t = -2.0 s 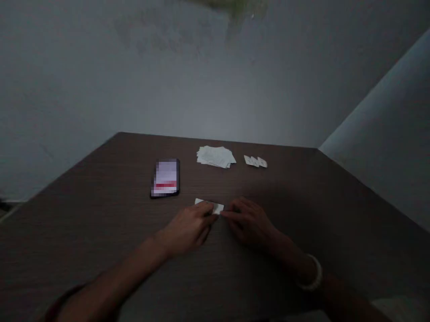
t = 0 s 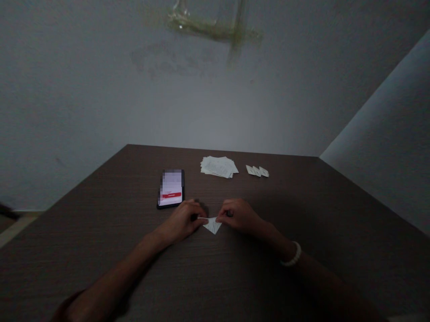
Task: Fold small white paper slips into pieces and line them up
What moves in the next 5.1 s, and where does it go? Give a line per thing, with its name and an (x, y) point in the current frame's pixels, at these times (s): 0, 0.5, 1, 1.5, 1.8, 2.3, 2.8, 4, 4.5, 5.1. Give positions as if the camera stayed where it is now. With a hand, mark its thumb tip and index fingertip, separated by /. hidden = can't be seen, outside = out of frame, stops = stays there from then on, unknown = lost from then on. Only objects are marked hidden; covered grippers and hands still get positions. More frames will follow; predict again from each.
left hand: (207, 221)/(206, 222) (203, 223)/(202, 231) (201, 226)/(201, 230) (202, 227)/(196, 233) (199, 226)/(196, 232) (204, 225)/(205, 226) (205, 224)/(206, 226) (206, 223)/(215, 220) (204, 219)/(207, 220) (206, 219)/(209, 227)
right hand: (217, 220)/(219, 219) (225, 222)/(221, 224) (216, 223)/(214, 222) (227, 224)/(224, 223) (222, 223)/(225, 223) (222, 223)/(222, 218) (223, 222)/(223, 219) (220, 230)/(221, 228) (218, 229)/(211, 223) (218, 229)/(211, 223)

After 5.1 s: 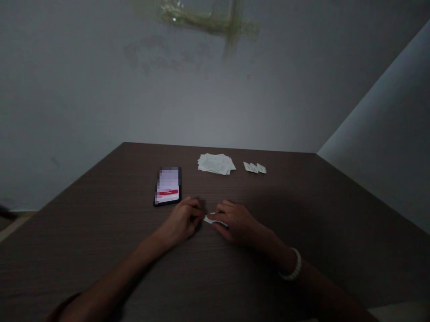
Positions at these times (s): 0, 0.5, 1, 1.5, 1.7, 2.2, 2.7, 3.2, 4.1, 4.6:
left hand: (202, 216)/(205, 224) (197, 224)/(203, 228) (195, 227)/(196, 233) (192, 225)/(199, 228) (192, 225)/(198, 228) (191, 225)/(196, 228) (198, 223)/(203, 220) (211, 237)/(214, 223) (204, 221)/(207, 224) (208, 233)/(215, 220)
right hand: (214, 226)/(208, 220) (214, 225)/(208, 219) (214, 225)/(206, 219) (213, 225)/(206, 219) (213, 225)/(205, 220) (214, 226)/(207, 219) (225, 218)/(214, 218) (220, 222)/(214, 219) (220, 225)/(215, 217) (220, 227)/(215, 218)

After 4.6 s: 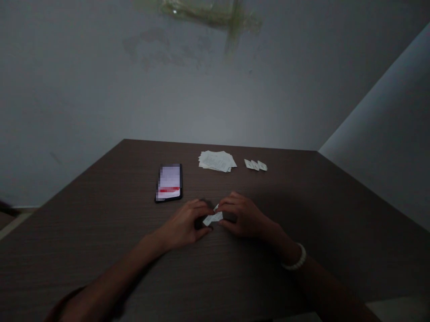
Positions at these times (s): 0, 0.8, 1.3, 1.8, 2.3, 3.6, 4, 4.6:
left hand: (209, 229)/(216, 216) (205, 218)/(207, 223) (204, 216)/(206, 219) (204, 215)/(205, 216) (202, 213)/(204, 216) (202, 213)/(203, 216) (204, 216)/(206, 215) (205, 210)/(203, 212)
right hand: (222, 223)/(216, 214) (219, 222)/(218, 216) (220, 222)/(212, 221) (220, 223)/(213, 222) (218, 225)/(208, 222) (225, 210)/(219, 201) (223, 215)/(223, 212) (223, 211)/(225, 211)

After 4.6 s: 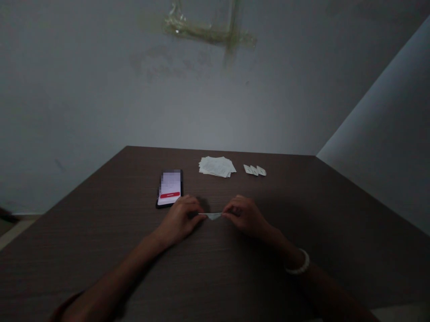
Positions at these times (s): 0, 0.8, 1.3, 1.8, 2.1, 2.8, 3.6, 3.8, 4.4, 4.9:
left hand: (206, 215)/(203, 218) (203, 211)/(203, 216) (200, 212)/(201, 216) (203, 206)/(202, 208) (204, 206)/(205, 204) (205, 210)/(208, 208) (206, 209)/(208, 203) (208, 209)/(208, 205) (206, 213)/(213, 209) (206, 220)/(214, 220)
right hand: (223, 216)/(225, 217) (225, 213)/(224, 213) (225, 214)/(225, 216) (224, 213)/(223, 213) (222, 217)/(222, 219) (219, 219)/(215, 216) (216, 219)/(211, 211) (216, 218)/(211, 210) (218, 216)/(215, 212) (222, 218)/(218, 216)

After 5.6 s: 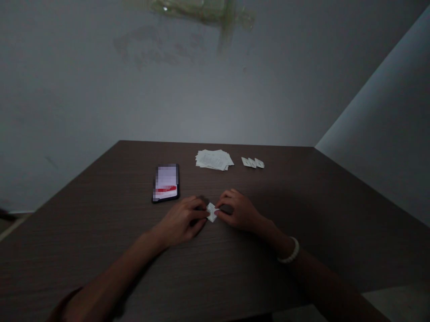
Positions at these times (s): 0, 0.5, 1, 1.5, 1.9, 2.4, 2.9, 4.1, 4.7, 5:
left hand: (205, 220)/(212, 219) (205, 226)/(214, 225) (206, 227)/(214, 224) (206, 227)/(212, 226) (204, 226)/(211, 225) (208, 216)/(209, 219) (207, 213)/(215, 207) (206, 220)/(209, 210) (206, 218)/(209, 210) (203, 213)/(208, 215)
right hand: (216, 213)/(216, 209) (217, 214)/(213, 207) (215, 212)/(213, 207) (216, 213)/(215, 210) (222, 215)/(222, 215) (219, 216)/(220, 213) (218, 219)/(218, 211) (216, 217)/(216, 213) (217, 225)/(216, 211) (220, 222)/(217, 215)

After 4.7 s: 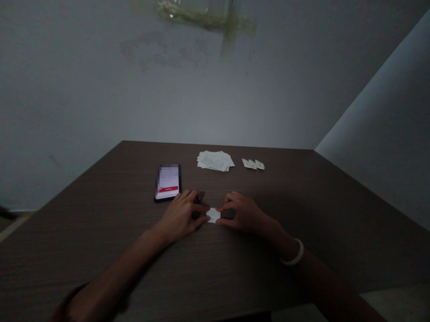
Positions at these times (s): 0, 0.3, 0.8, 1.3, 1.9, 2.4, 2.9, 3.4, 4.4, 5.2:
small folded white paper slip: (213, 216) (212, 215) (212, 215) (212, 215) (212, 215) (212, 214) (211, 213) (211, 213) (211, 214) (211, 205)
left hand: (208, 218)/(210, 210) (204, 213)/(209, 215) (210, 222)/(212, 220) (206, 217)/(203, 220) (206, 215)/(203, 218) (207, 211)/(202, 216) (206, 210)/(202, 212) (208, 212)/(208, 213) (207, 213)/(207, 212) (208, 206)/(209, 204)
right hand: (218, 225)/(217, 211) (221, 221)/(219, 215) (219, 217)/(219, 215) (220, 218)/(219, 214) (220, 217)/(221, 215) (219, 210)/(221, 212) (217, 209)/(222, 210) (216, 212)/(217, 211) (215, 212)/(217, 211) (218, 206)/(218, 197)

